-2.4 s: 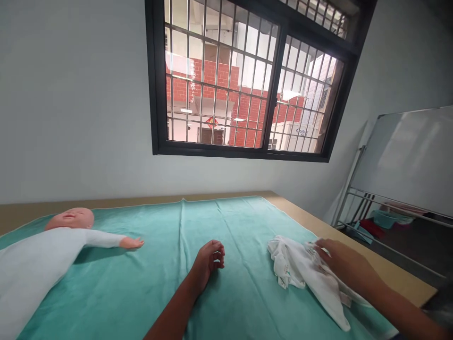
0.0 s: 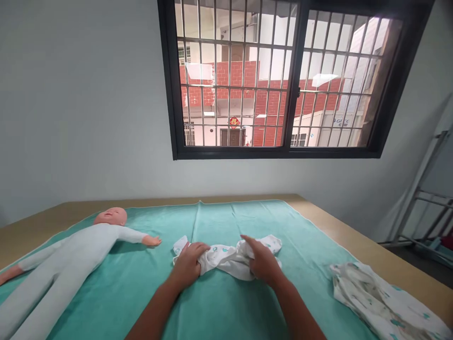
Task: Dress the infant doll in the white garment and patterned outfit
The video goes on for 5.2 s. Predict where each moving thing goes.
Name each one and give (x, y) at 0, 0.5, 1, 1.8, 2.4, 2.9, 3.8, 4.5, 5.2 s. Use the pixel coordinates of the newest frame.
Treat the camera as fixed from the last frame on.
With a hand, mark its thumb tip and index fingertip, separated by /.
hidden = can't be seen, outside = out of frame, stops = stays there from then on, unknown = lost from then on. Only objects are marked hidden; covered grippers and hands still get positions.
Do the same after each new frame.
white patterned long-sleeved baby shirt: (226, 257) (223, 257) (222, 253) (205, 280) (203, 259) (204, 259) (209, 274) (202, 273) (203, 268)
left hand: (195, 265)/(211, 250) (194, 242)/(192, 249) (199, 241)/(206, 237) (162, 239)/(162, 237) (216, 302)/(216, 284) (210, 287)/(213, 291) (198, 272)/(202, 274) (152, 244)/(148, 252) (179, 312)/(179, 295)
right hand: (254, 260)/(243, 238) (244, 275)/(249, 275) (245, 240)/(240, 243) (240, 229)/(237, 232) (248, 239)/(250, 245) (257, 239)/(258, 245) (267, 235)/(268, 232) (227, 293)/(228, 283) (227, 287)/(217, 288)

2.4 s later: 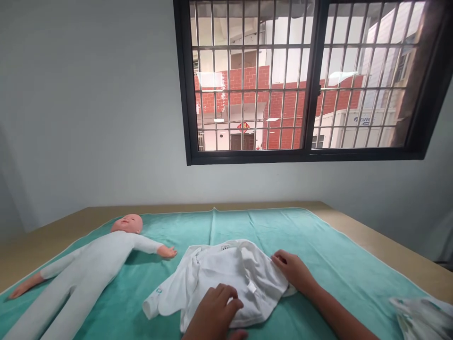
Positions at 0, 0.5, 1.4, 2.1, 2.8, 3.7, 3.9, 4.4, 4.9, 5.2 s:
white patterned long-sleeved baby shirt: (223, 276) (225, 277) (233, 297) (224, 295) (225, 289) (232, 308) (233, 313) (232, 308) (230, 313) (230, 313)
left hand: (243, 336)/(241, 310) (236, 315)/(239, 321) (220, 295)/(224, 297) (169, 256)/(164, 265) outside/(199, 323) outside (200, 329)/outside (223, 265)/(227, 260) (227, 270)/(226, 260) (227, 272)/(229, 257)
right hand: (273, 254)/(275, 262) (285, 256)/(286, 263) (297, 251)/(297, 246) (257, 327)/(257, 312) (256, 317)/(244, 317) (313, 325)/outside (306, 331)/outside (245, 267)/(242, 267) (243, 269)/(239, 256) (237, 274)/(234, 258)

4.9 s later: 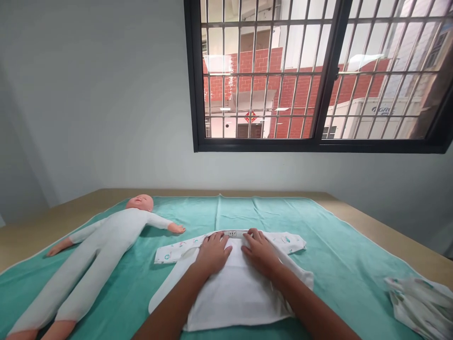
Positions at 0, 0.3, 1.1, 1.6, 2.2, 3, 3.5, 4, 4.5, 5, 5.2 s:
infant doll with white cloth body: (115, 233) (115, 233) (115, 233) (128, 226) (247, 255) (238, 254) (243, 247) (239, 261) (255, 256) (248, 258) (248, 258)
white patterned long-sleeved baby shirt: (232, 281) (232, 281) (232, 281) (232, 281) (232, 281) (199, 271) (202, 268) (201, 277) (201, 290) (209, 274) (210, 274)
left hand: (231, 247)/(230, 239) (231, 248)/(233, 237) (84, 236)/(88, 234) (99, 225)/(106, 220) (236, 270)/(220, 243) (194, 240)/(195, 240) (190, 246)/(193, 248) unknown
right hand: (246, 247)/(243, 237) (240, 251)/(238, 238) (157, 212)/(160, 213) (149, 203)/(151, 211) (259, 216)/(253, 224) (250, 224)/(245, 221) (196, 258)/(197, 250) (206, 240)/(201, 239) (207, 242)/(210, 242) (254, 218)/(259, 229) (260, 223)/(263, 234)

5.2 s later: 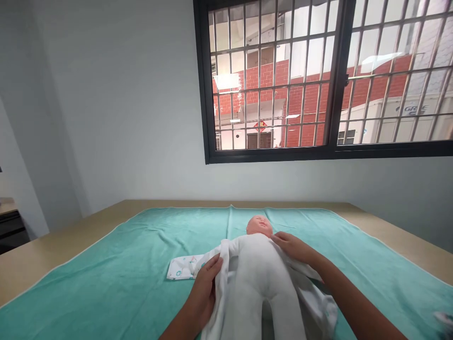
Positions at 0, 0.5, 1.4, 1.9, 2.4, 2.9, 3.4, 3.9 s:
infant doll with white cloth body: (261, 274) (245, 280) (255, 286) (249, 287) (247, 285) (245, 283) (244, 276) (244, 269)
white patterned long-sleeved baby shirt: (222, 288) (216, 282) (235, 277) (239, 286) (225, 283) (219, 279) (241, 282) hidden
left hand: (224, 257)/(227, 251) (225, 237)/(229, 229) (237, 331)/(243, 294) (233, 325)/(234, 331) (185, 269)/(196, 253) (183, 266)/(191, 248) (241, 285)/(242, 264) (306, 299)/(306, 277)
right hand: (273, 235)/(277, 248) (254, 241)/(254, 246) (260, 249)/(256, 249) (265, 259)/(264, 257) (272, 263)/(264, 256) (273, 263)/(265, 257) unknown

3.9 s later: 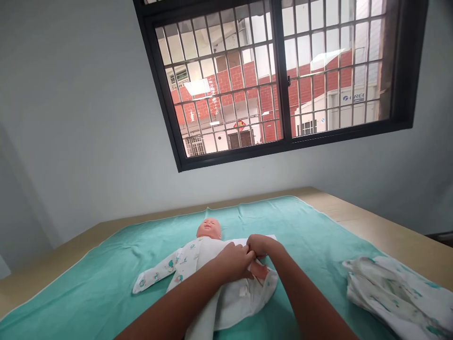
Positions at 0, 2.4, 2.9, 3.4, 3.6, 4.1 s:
infant doll with white cloth body: (204, 264) (201, 260) (194, 277) (194, 277) (194, 277) hidden
white patterned long-sleeved baby shirt: hidden (212, 256) (205, 275) (205, 275) (205, 275) hidden
patterned baby pants: (398, 295) (398, 295) (398, 295) (361, 306) (232, 300) outside
left hand: (255, 277)/(257, 258) (197, 242)/(202, 233) (190, 259)/(200, 248) outside (196, 282)/(196, 220) (64, 263)/(64, 290)

